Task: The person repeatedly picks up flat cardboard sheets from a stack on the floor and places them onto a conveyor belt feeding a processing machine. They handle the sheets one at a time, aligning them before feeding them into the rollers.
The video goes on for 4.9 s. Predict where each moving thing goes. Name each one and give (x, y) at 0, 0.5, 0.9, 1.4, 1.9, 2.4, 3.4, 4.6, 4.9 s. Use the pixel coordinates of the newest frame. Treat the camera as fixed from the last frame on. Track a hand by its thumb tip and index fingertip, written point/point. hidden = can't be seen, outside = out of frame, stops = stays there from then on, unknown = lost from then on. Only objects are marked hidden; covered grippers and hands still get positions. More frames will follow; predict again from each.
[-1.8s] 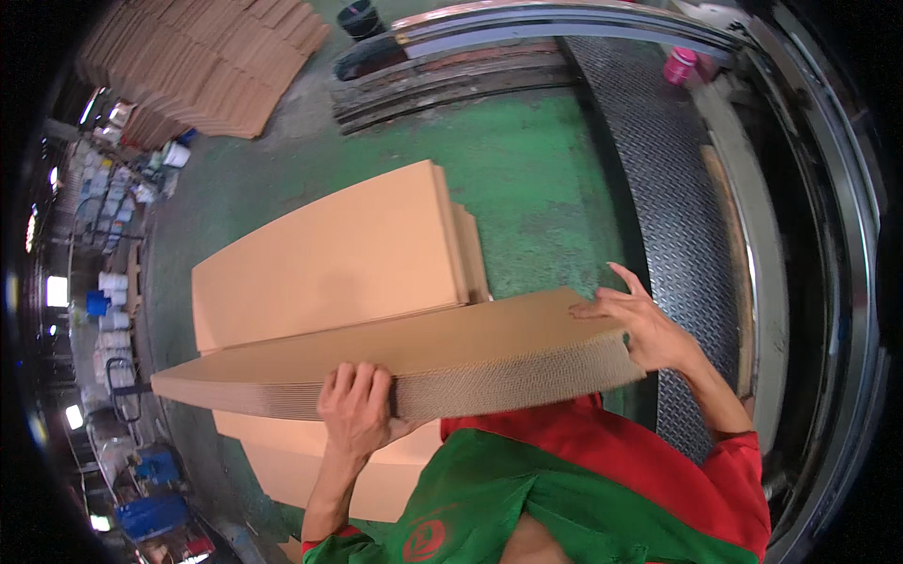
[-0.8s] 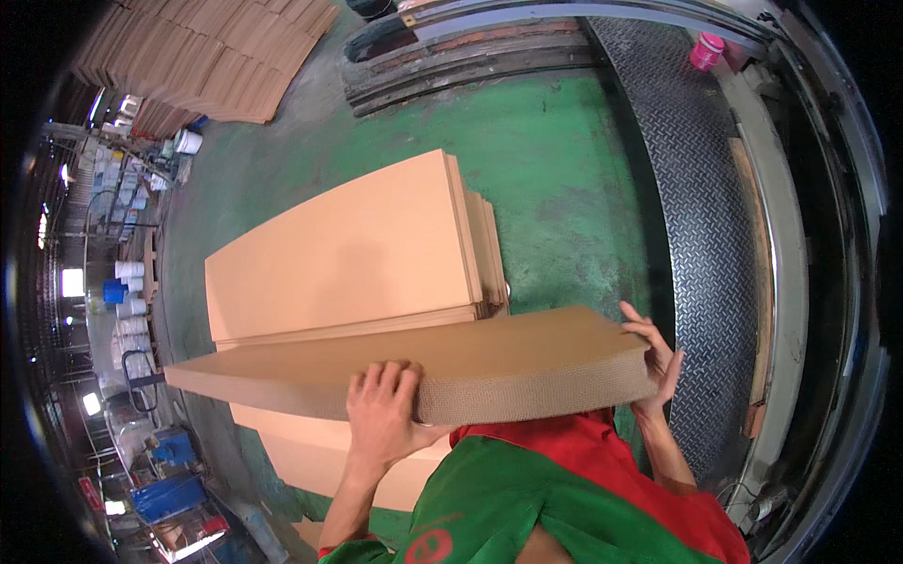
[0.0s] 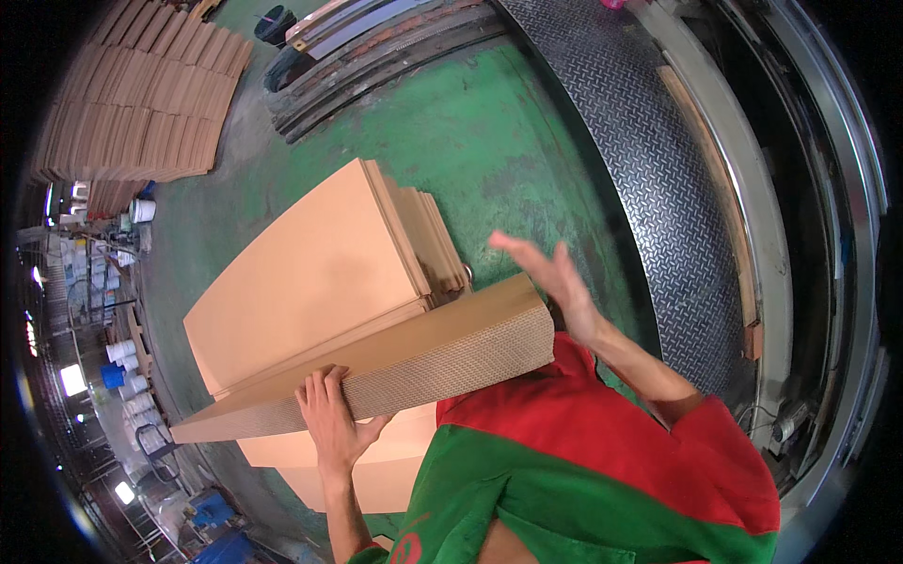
thick bundle of cardboard sheets: (381, 369) (373, 373) (355, 390) (331, 409) (284, 398) (330, 390) (585, 395) (816, 214) (818, 181)
left hand: (392, 410)/(344, 373) (403, 403)/(351, 367) (455, 391)/(394, 355) (508, 376)/(437, 338) (296, 408)/(251, 401) (287, 384)/(298, 373) (283, 330)/(289, 308) (801, 170)/(791, 171) (823, 156)/(805, 162)
right hand: (553, 244)/(492, 242) (531, 228)/(466, 230) (562, 249)/(487, 233) (551, 358)/(512, 285) (588, 305)/(546, 284) (544, 392)/(521, 347) (850, 353)/(821, 328) (770, 469)/(766, 452) (802, 457)/(788, 444)

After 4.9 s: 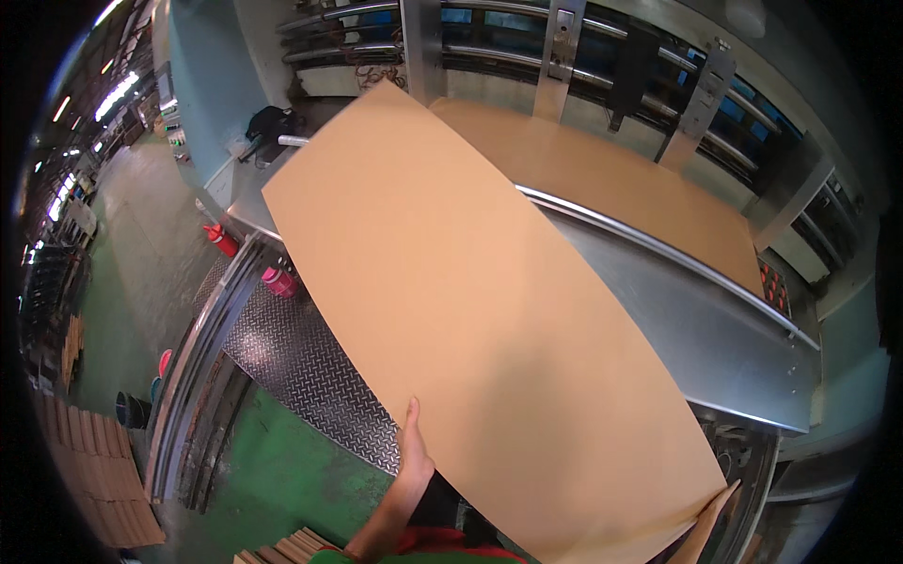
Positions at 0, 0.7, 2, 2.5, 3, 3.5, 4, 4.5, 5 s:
thick bundle of cardboard sheets: (487, 338) (556, 277) (623, 183) (586, 192) (589, 186) (591, 188) (605, 197) (638, 212) (653, 210)
left hand: (412, 398)/(423, 395) (483, 273)/(481, 303) (545, 187)/(547, 202) (562, 211)/(565, 248) (573, 202)/(569, 233) (576, 201)/(570, 232) (567, 212)/(562, 229) (571, 217)/(568, 235) (579, 208)/(574, 230)
right hand: (732, 477)/(711, 473) (696, 520)/(665, 532) (766, 248)/(757, 266) (715, 280)/(704, 281) (707, 266)/(691, 270) (710, 270)/(691, 272) (718, 275)/(700, 269) (722, 292)/(711, 301) (736, 286)/(721, 302)

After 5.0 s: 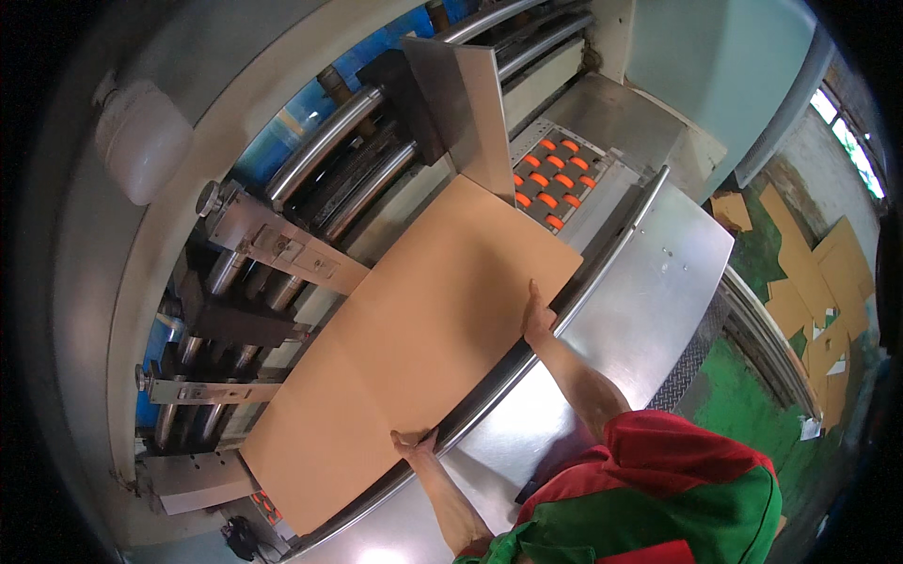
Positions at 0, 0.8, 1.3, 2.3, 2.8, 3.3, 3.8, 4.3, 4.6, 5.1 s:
thick bundle of cardboard sheets: (409, 345) (380, 373) (348, 438) (316, 466) (310, 470) (315, 455) (379, 385) (386, 370) (373, 382) (341, 416)
left hand: (387, 432)/(402, 422) (403, 420)/(410, 410) (337, 482)/(344, 473) (323, 488)/(346, 485) (333, 497)/(336, 482) (334, 493)/(336, 476) (345, 483)/(349, 469) (341, 485)/(347, 471) (346, 482)/(353, 466) (352, 476)/(355, 461)
right hand: (535, 281)/(539, 287) (522, 281)/(521, 276) (474, 319)/(468, 323) (476, 338)/(473, 345) (469, 352)/(471, 353) (487, 331)/(479, 333) (524, 306)/(512, 301) (527, 306)/(512, 301) (541, 306)/(517, 302) (541, 298)/(519, 296)

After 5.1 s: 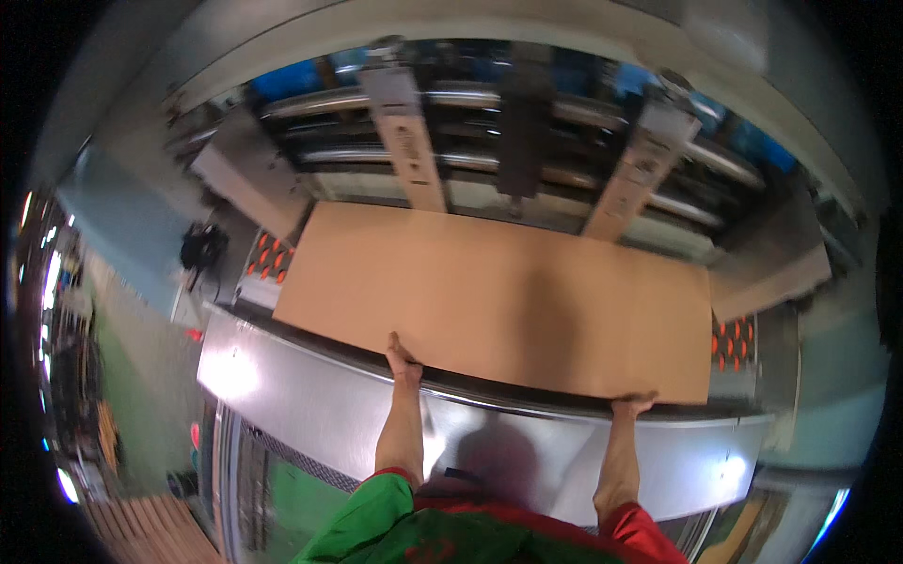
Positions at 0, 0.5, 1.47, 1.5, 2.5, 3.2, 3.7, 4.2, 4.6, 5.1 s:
thick bundle of cardboard sheets: (494, 299) (480, 304) (473, 313) (473, 313) (419, 371) (419, 371) hidden hidden hidden hidden
left hand: (391, 332)/(404, 324) (412, 335)/(423, 328) (418, 335)/(433, 324) (421, 332)/(434, 323) (408, 517)/(417, 519) outside outside outside outside outside
right hand: (661, 391)/(646, 372) (653, 377)/(640, 368) (644, 369)/(630, 360) (644, 369)/(630, 360) (412, 483)/(411, 476) (405, 507)/(417, 500) (343, 524)/(349, 519) (283, 515)/(289, 513) (323, 555)/(325, 547) outside

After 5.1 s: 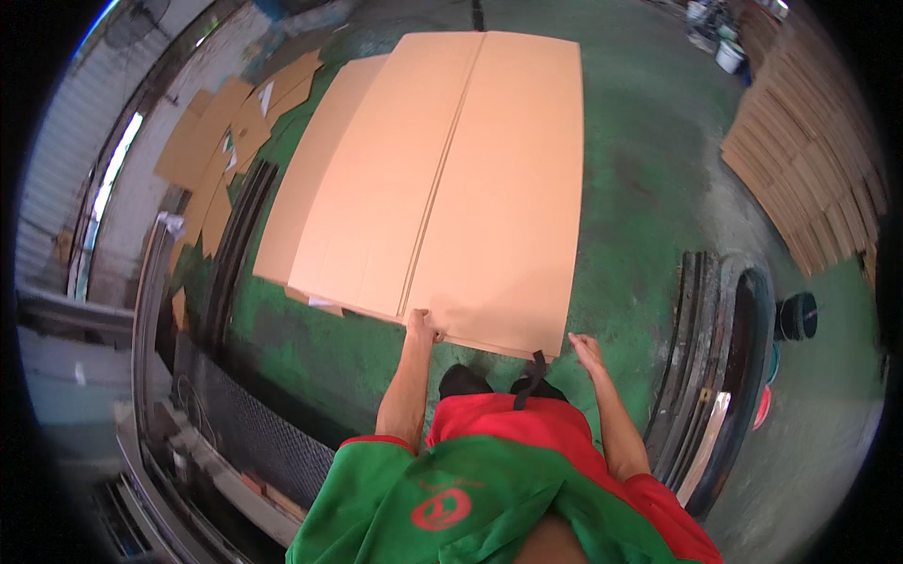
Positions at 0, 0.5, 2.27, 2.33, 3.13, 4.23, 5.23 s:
thin bundle of cardboard sheets: (508, 190) (516, 202) (493, 167) (494, 164) (495, 189) (482, 172) (398, 385)
left hand: (426, 307)/(434, 309) (460, 355)/(454, 357) (466, 209)/(436, 167) (474, 209)/(449, 163) (553, 240)/(559, 217) (468, 141)/(471, 120) (480, 234)/(494, 240)
right hand: (570, 331)/(571, 340) (606, 324)/(615, 332) (469, 368)/(483, 315) (473, 364)/(488, 314) (562, 413)/(568, 369) (485, 358)/(507, 353) outside

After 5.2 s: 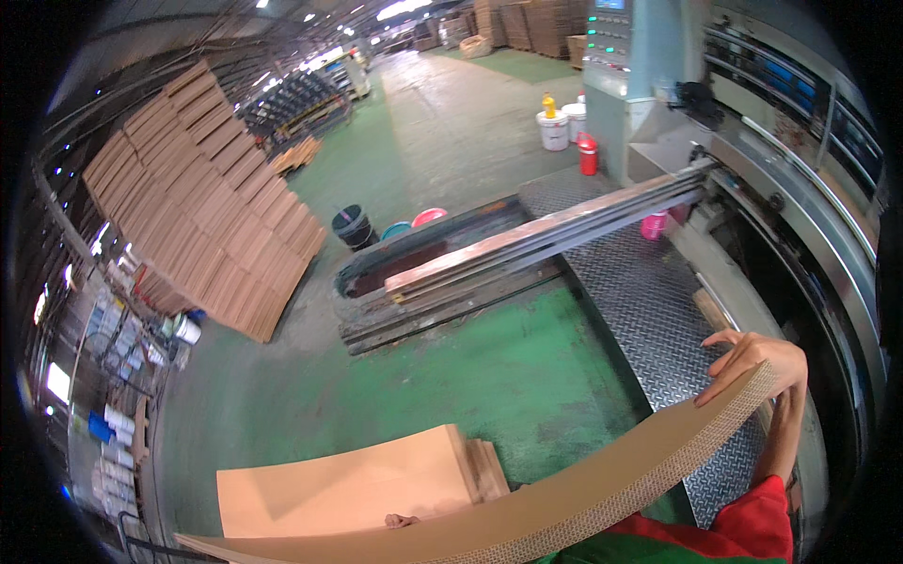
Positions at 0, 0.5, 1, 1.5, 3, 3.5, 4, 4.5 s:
thin bundle of cardboard sheets: (522, 519) (664, 522) (825, 353) hidden hidden hidden hidden hidden
left hand: (383, 519)/(384, 508) (487, 457)/(491, 437) (770, 351)/(780, 345) (851, 337)/(851, 342) unknown

